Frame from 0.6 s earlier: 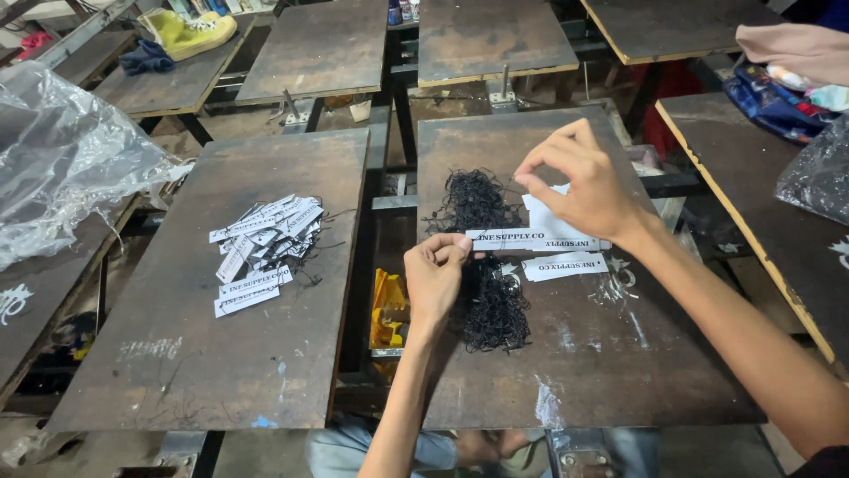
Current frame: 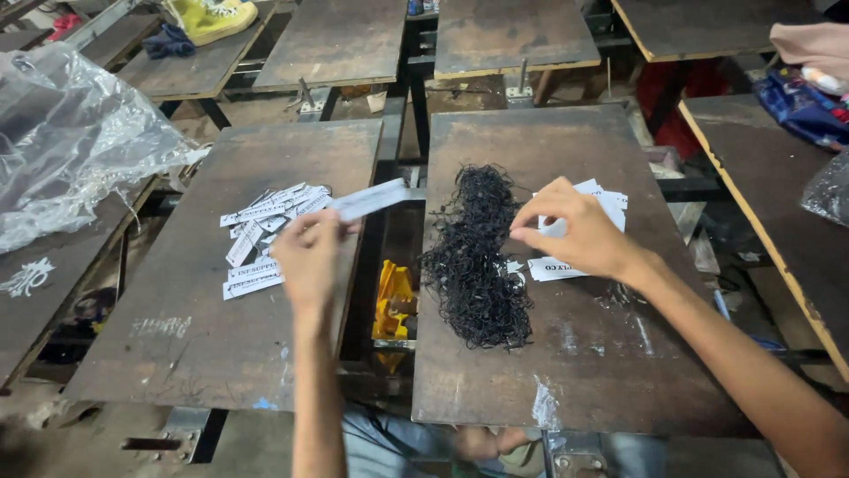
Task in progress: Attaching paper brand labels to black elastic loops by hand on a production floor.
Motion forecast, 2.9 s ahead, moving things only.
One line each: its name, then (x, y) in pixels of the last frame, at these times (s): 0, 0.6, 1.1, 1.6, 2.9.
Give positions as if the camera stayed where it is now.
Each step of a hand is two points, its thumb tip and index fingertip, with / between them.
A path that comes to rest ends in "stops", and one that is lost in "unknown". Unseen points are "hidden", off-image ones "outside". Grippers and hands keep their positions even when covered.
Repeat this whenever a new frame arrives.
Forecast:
white brand label with black loop: (367, 200) (274, 258) stops
small bunch of white brand labels: (562, 268) (562, 268) (576, 252) (561, 245) (547, 254)
left hand: (346, 213)/(348, 210) (218, 257)/(213, 254) (416, 212)/(419, 207) (534, 235)/(535, 218) (540, 245)/(531, 224)
right hand: (519, 236)/(515, 234) (580, 255)/(576, 249) (585, 261)/(580, 255) (561, 251)/(559, 244) (556, 263)/(554, 233)

